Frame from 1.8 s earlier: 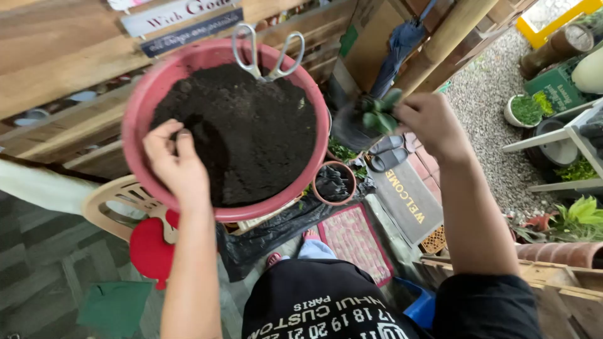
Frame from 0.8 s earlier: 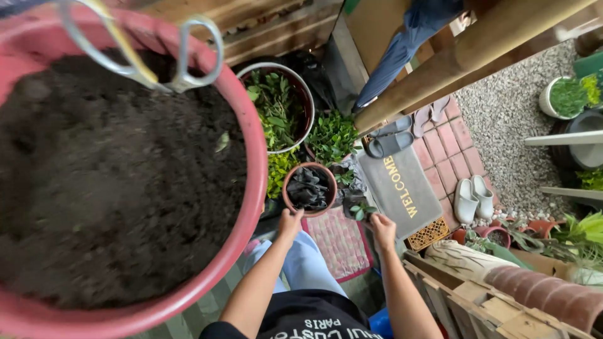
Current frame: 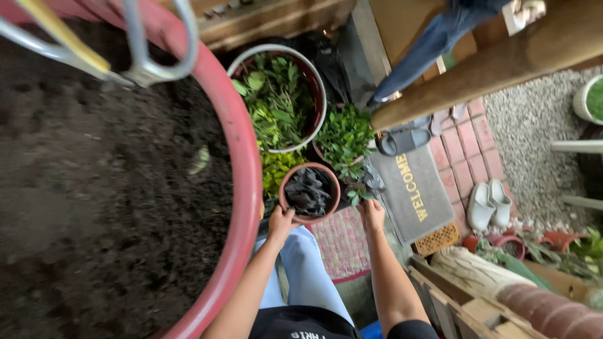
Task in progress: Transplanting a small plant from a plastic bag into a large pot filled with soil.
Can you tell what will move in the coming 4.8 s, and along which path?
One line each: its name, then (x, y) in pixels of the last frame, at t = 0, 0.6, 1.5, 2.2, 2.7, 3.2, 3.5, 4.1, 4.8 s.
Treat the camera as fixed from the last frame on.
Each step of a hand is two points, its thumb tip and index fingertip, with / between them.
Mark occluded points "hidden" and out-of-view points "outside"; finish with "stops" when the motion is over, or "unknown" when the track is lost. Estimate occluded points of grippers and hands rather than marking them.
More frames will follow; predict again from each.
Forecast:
black plastic nursery bag: hidden (308, 187) outside outside outside outside outside outside outside
metal scissors: (113, 55) (113, 55) (113, 55) (113, 55) (157, 41) (37, 52) (78, 54) (81, 38) (2, 64)
left hand: (292, 208)/(291, 209) (304, 222)/(302, 216) outside outside outside outside outside outside outside
right hand: (367, 198)/(364, 202) (315, 190)/(318, 183) (125, 177)/(111, 159) (83, 43)/(96, 23) (94, 26)/(162, 26) outside/(19, 31) (21, 56)/(63, 42) (34, 42)/(95, 34) outside/(37, 62)

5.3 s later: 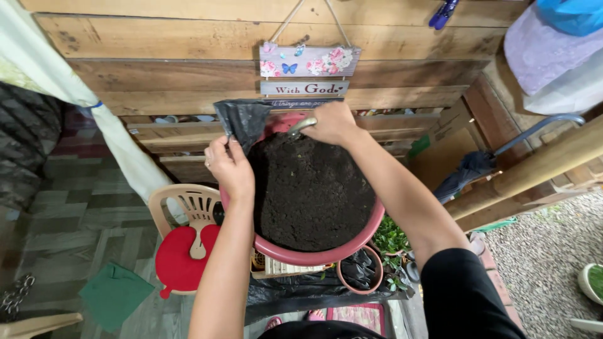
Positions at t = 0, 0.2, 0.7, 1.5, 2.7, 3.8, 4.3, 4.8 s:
black plastic nursery bag: (243, 121) (243, 120) (248, 119) (252, 119) (248, 118) (257, 119) (262, 121) (266, 122)
metal scissors: (300, 128) (299, 144) (336, 124) (358, 175) (339, 134) (330, 158) (377, 168) (364, 180)
left hand: (231, 140)/(226, 139) (233, 139)/(230, 140) (236, 139)/(233, 139) (242, 138)/(239, 138) (237, 137)/(234, 138) (244, 138)/(242, 137) (250, 139)/(249, 140) (252, 140)/(250, 138)
right hand: (298, 130)/(321, 129) (302, 148)/(310, 148) (335, 126)/(348, 123) (361, 166)/(353, 167) (340, 130)/(343, 133) (335, 163)/(329, 161) (379, 170)/(400, 179) (371, 176)/(375, 183)

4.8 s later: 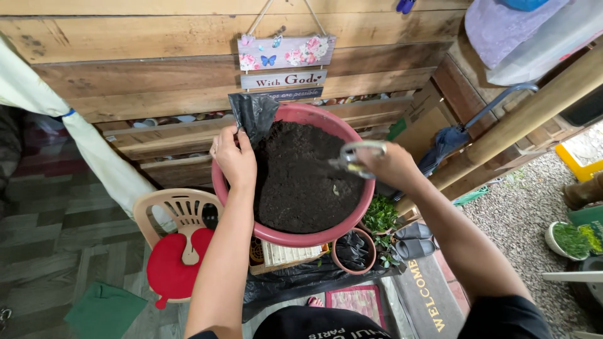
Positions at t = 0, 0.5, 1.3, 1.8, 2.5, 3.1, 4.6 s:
metal scissors: (354, 160) (320, 154) (362, 126) (349, 129) (353, 136) stops
right hand: (361, 156)/(364, 163) (321, 148)/(325, 156) (356, 121)/(375, 124) (346, 114)/(354, 104) (324, 175)/(319, 157) (269, 219)/(252, 204) (334, 187)/(331, 166)

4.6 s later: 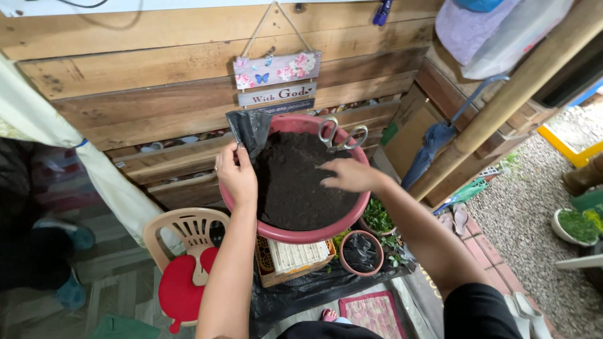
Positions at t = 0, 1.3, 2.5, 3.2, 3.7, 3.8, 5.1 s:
black plastic nursery bag: (249, 130) (249, 131) (248, 132) (246, 131) (277, 139) (282, 137) (291, 157)
left hand: (241, 147)/(239, 146) (241, 148)/(239, 147) (239, 149)/(236, 146) (238, 148)/(235, 148) (260, 151)/(257, 149) (260, 149)/(259, 148) (272, 159)/(273, 154)
right hand: (325, 186)/(321, 168) (288, 163)/(296, 156) (306, 209)/(288, 197) (292, 222)/(276, 216) (300, 172)/(293, 164) (298, 163)/(299, 159) (294, 179)/(292, 159)

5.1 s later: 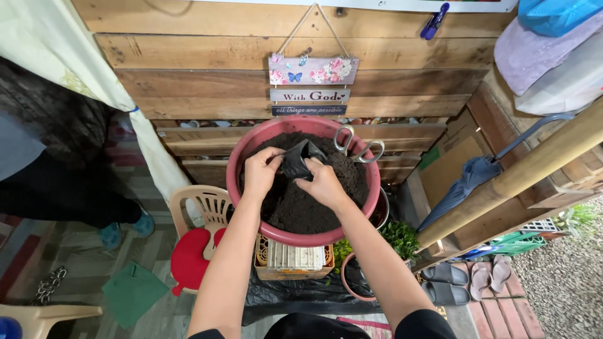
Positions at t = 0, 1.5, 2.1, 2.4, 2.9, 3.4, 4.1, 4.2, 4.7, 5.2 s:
black plastic nursery bag: (301, 159) (300, 178) (313, 183) (301, 178) (297, 182) (298, 182) (296, 181) (297, 182) (304, 183) (299, 188)
left hand: (282, 157)/(284, 152) (296, 172)/(294, 170) (296, 174)/(295, 176) (284, 173)/(289, 166) (285, 172)/(293, 162) (285, 171)/(292, 160) (287, 176)/(293, 158) (286, 177)/(295, 159) stops
right hand: (297, 182)/(301, 162) (317, 175)/(315, 174) (324, 173)/(320, 170) (327, 166)/(320, 149) (326, 169)/(323, 160) (299, 171)/(295, 159) (310, 194)/(306, 193) (313, 194)/(308, 190) (341, 190)/(332, 172) (298, 178)/(294, 164)

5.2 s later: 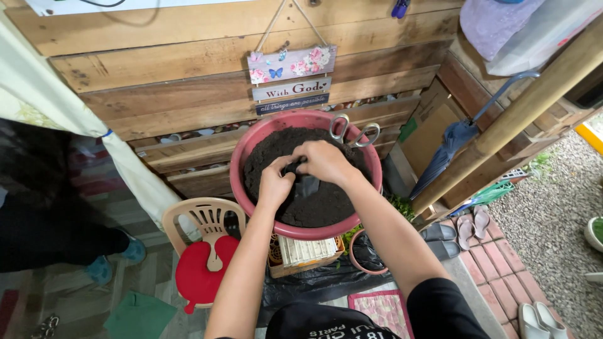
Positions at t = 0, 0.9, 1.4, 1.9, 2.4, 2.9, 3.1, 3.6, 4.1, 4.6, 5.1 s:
left hand: (291, 174)/(294, 157) (283, 173)/(293, 167) (286, 182)/(290, 166) (287, 181)/(287, 164) (279, 175)/(283, 165) (286, 184)/(290, 163) (285, 184)/(288, 162) (284, 185)/(287, 162) (284, 182)/(288, 166) (284, 176)/(289, 163) (287, 181)/(290, 160)
right hand: (301, 172)/(295, 159) (313, 175)/(309, 164) (324, 166)/(311, 159) (299, 180)/(289, 170) (323, 182)/(312, 161) (337, 173)/(326, 165) (318, 162)/(312, 153) (307, 175)/(309, 169) (308, 164)/(302, 157) (309, 166)/(301, 153) (327, 177)/(317, 159)

